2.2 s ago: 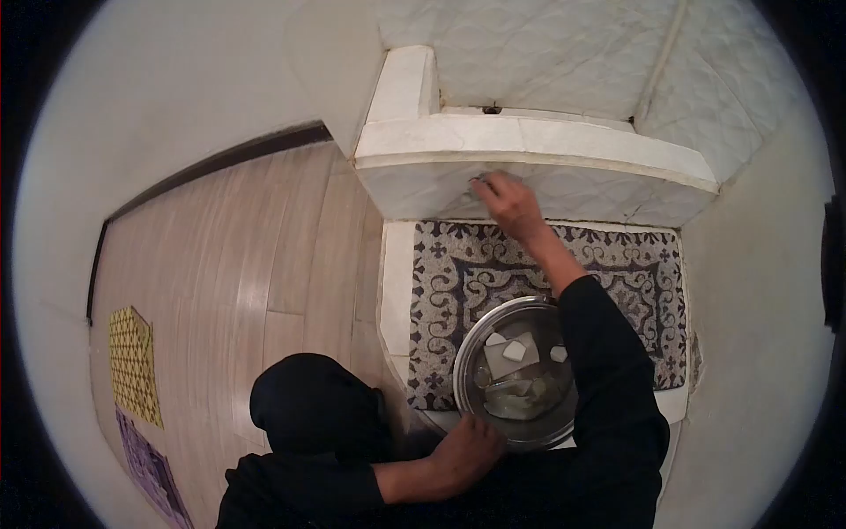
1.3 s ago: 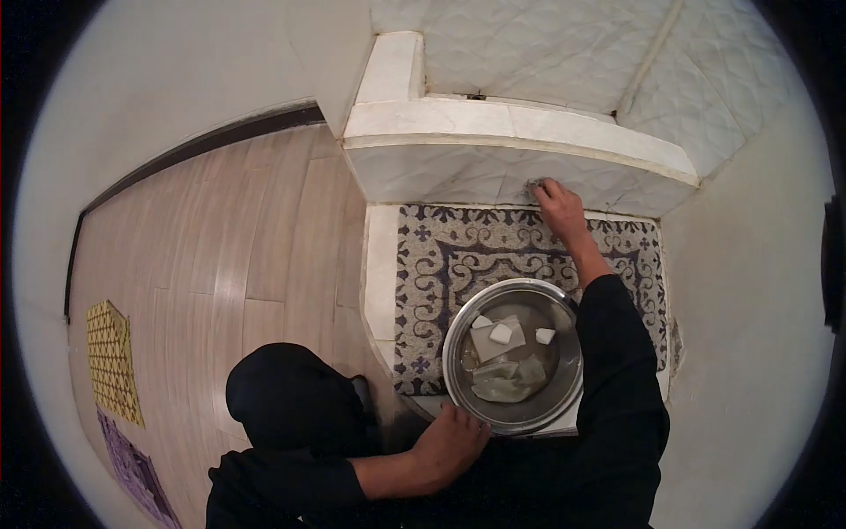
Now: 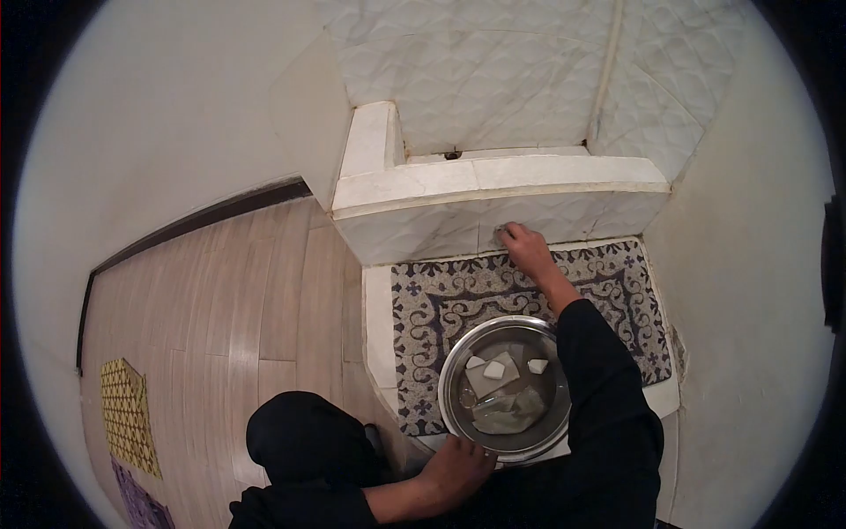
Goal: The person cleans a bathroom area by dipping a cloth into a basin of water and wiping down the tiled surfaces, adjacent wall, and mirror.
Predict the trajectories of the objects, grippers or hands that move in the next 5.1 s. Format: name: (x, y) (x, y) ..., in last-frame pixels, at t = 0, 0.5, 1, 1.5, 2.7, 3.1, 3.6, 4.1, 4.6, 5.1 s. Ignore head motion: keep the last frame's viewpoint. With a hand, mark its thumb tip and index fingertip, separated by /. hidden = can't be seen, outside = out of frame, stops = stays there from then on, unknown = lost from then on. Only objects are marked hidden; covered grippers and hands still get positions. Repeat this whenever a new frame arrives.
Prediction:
small gray-green cleaning cloth: (502, 234) (499, 229) (497, 227) (509, 221) (556, 220) (524, 237) (557, 234) (553, 233) (594, 213) (595, 217)
left hand: (478, 469)/(482, 453) (474, 475)/(490, 452) (473, 475)/(491, 451) (470, 477)/(487, 452) (470, 473)/(487, 447) (475, 467)/(490, 446) (471, 475)/(491, 449) (471, 469)/(492, 444) (472, 469)/(493, 443) (477, 472)/(500, 445)
right hand: (509, 241)/(500, 232) (505, 239)/(496, 228) (504, 236)/(494, 226) (515, 233)/(507, 220) (559, 226)/(563, 210) (529, 243)/(531, 228) (554, 234)/(563, 228) (554, 229)/(565, 225) (592, 211)/(602, 212) (597, 213)/(606, 213)

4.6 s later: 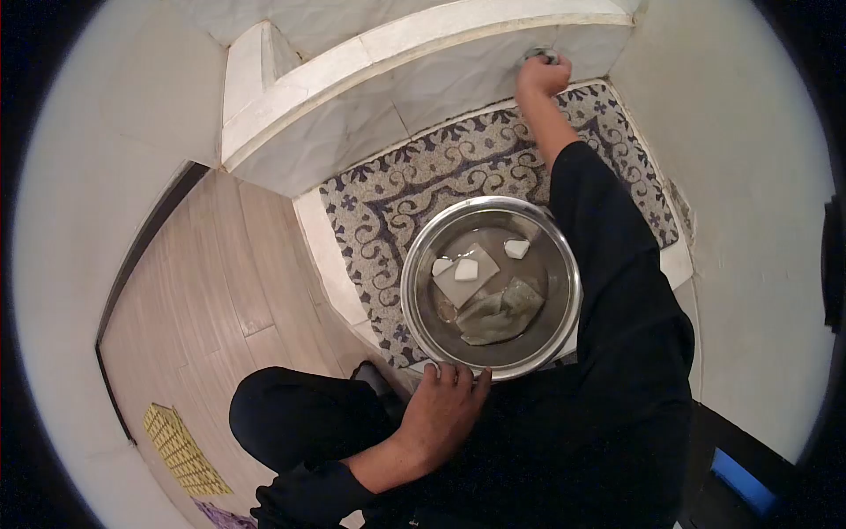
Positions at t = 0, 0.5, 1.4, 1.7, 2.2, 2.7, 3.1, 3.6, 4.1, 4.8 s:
small gray-green cleaning cloth: (541, 57) (544, 61) (591, 47) (527, 67) (557, 60) (543, 80) (560, 79) (556, 76) (569, 69) (541, 83)
left hand: (468, 405)/(484, 367) (476, 405)/(494, 367) (467, 416)/(486, 378) (481, 410)/(504, 370) (484, 399)/(517, 363) (499, 397)/(528, 364) (505, 388)/(530, 357) (504, 384)/(526, 356) (495, 387)/(516, 355) (498, 393)/(516, 362)
right hand: (538, 54)/(551, 54) (544, 55)/(556, 55) (590, 45)/(603, 48) (523, 65)/(536, 62) (551, 58)/(564, 56) (543, 79)/(551, 73) (562, 79)/(569, 78) (555, 73)/(562, 68) (569, 69)/(577, 62) (541, 84)/(549, 76)

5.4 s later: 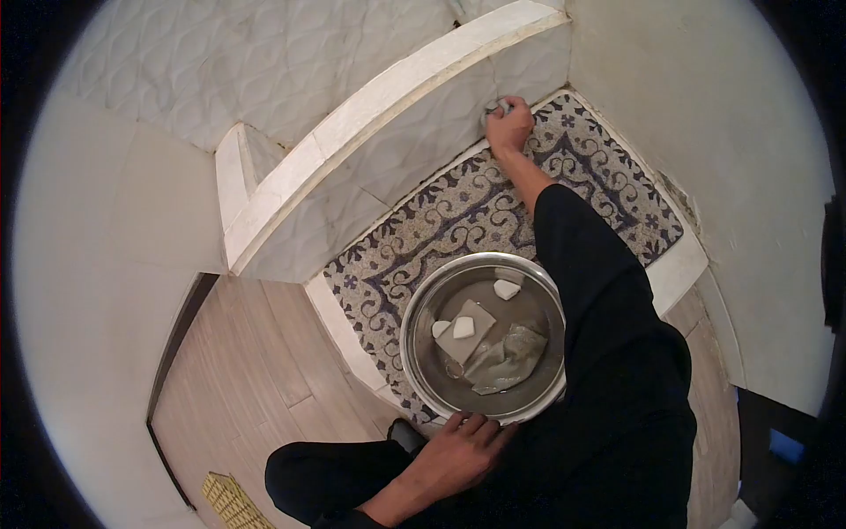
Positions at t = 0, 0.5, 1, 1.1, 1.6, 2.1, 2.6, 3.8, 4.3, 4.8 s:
small gray-green cleaning cloth: (498, 108) (485, 122) (478, 114) (491, 99) (466, 127) (469, 125) (475, 119) (442, 144) (419, 173) (407, 173)
left hand: (493, 456)/(513, 423) (488, 464)/(514, 431) (487, 469)/(517, 433) (490, 467)/(519, 432) (493, 471)/(520, 438) (493, 470)/(519, 442) (490, 471)/(515, 443) (485, 480)/(513, 452) (486, 481)/(507, 457) (476, 490)/(502, 464)
right hand: (496, 108)/(506, 98) (489, 121)/(495, 112) (479, 116)/(484, 102) (493, 97)/(500, 86) (467, 123)/(472, 115) (465, 122)/(477, 118) (473, 115)/(484, 110) (437, 142)/(445, 132) (423, 169)/(429, 163) (412, 172)/(419, 165)

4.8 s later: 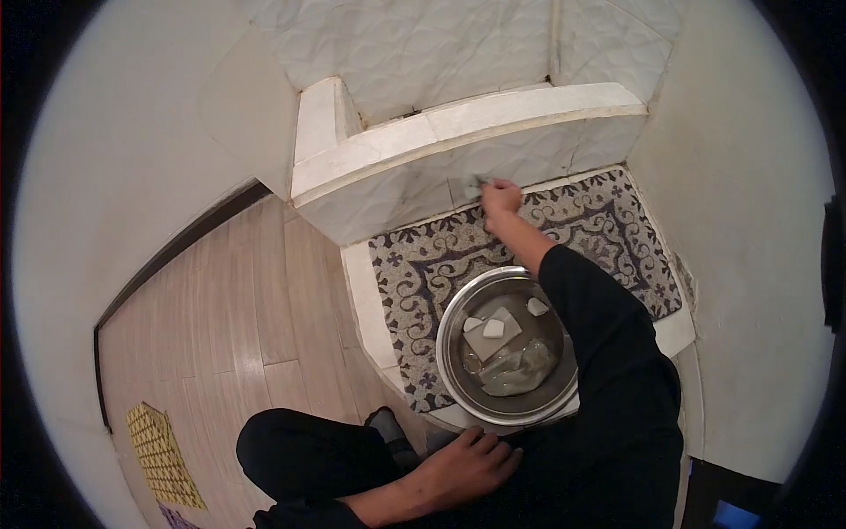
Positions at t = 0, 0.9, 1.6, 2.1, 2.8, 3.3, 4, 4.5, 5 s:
small gray-green cleaning cloth: (477, 185) (488, 186) (461, 204) (437, 210) (483, 196) (462, 201) (510, 193) (547, 181) (558, 179)
left hand: (485, 474)/(516, 451) (489, 475)/(508, 454) (497, 478)/(509, 463) (490, 477)/(506, 459) (487, 481)/(496, 466) (496, 479)/(503, 467) (501, 472)/(522, 452) (504, 462)/(529, 438) (503, 460)/(530, 432)
right hand: (483, 186)/(489, 183) (488, 181)/(499, 181) (470, 220)/(468, 214) (449, 224)/(440, 212) (490, 209)/(488, 204) (476, 215)/(462, 201) (512, 197)/(511, 187) (549, 189)/(546, 179) (559, 191)/(563, 185)

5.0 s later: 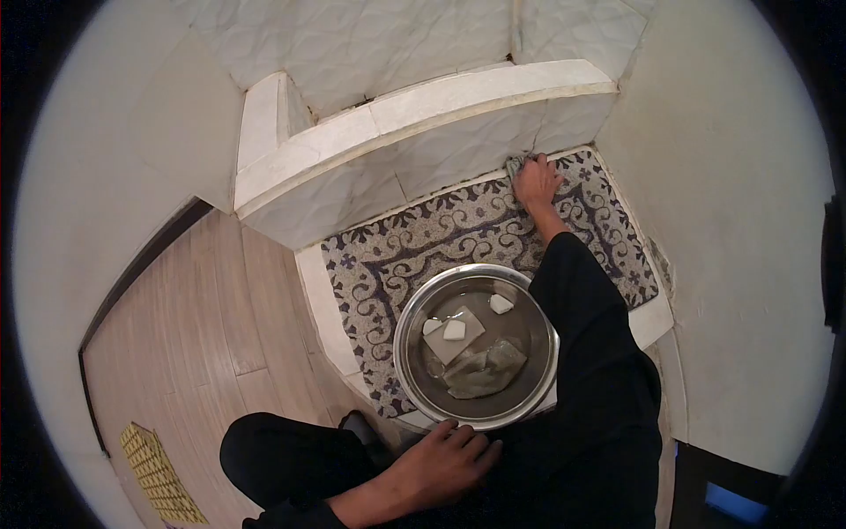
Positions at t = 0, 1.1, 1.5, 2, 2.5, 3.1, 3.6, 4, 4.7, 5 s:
small gray-green cleaning cloth: (520, 164) (519, 163) (497, 170) (522, 160) (477, 169) (467, 176) (437, 175) (385, 203) (405, 203) (360, 220)
left hand: (469, 473)/(496, 443) (484, 481)/(504, 443) (480, 482)/(500, 444) (473, 482)/(493, 445) (482, 487)/(503, 446) (471, 476)/(492, 450) (465, 482)/(491, 458) (461, 491)/(465, 477) (437, 502)/(434, 486) (434, 503)/(430, 486)
right hand: (522, 177)/(526, 170) (518, 177)/(528, 156) (497, 190)/(501, 159) (526, 176)/(530, 156) (479, 169)/(482, 160) (471, 174)/(478, 170) (438, 170)/(447, 167) (382, 204)/(398, 200) (408, 204)/(422, 195) (357, 216)/(373, 211)

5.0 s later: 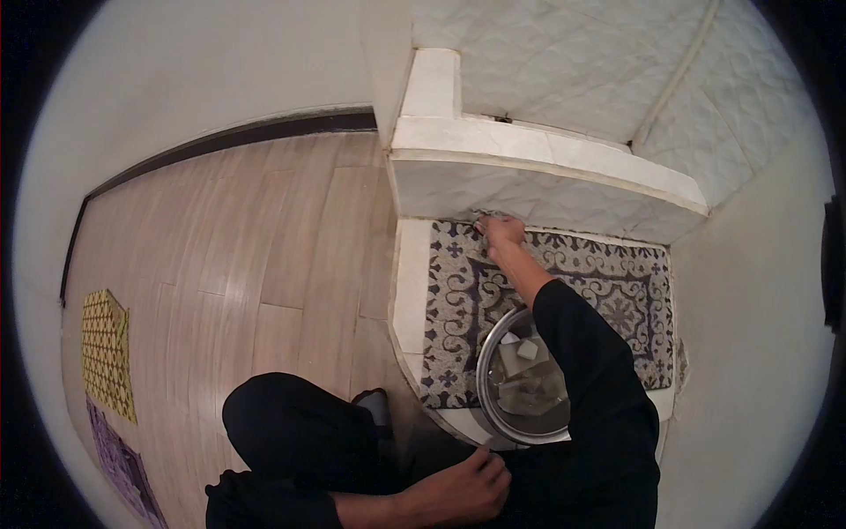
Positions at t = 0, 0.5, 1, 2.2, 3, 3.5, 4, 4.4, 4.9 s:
small gray-green cleaning cloth: (481, 220) (434, 217) (402, 222) hidden (570, 306) (553, 323) (541, 334) (546, 337) (534, 333)
left hand: (492, 495)/(491, 478) (477, 492)/(472, 475) (481, 492)/(476, 479) (511, 495)/(512, 481) (531, 492)/(555, 474) (541, 488)/(562, 469) stops
right hand: (482, 215)/(495, 219) (428, 220)/(437, 216) (398, 233)/(400, 220) (478, 163)/(467, 141) (556, 315)/(554, 303) (538, 352)/(533, 332) (543, 369)/(536, 342) (543, 350)/(541, 333) (536, 350)/(539, 340)

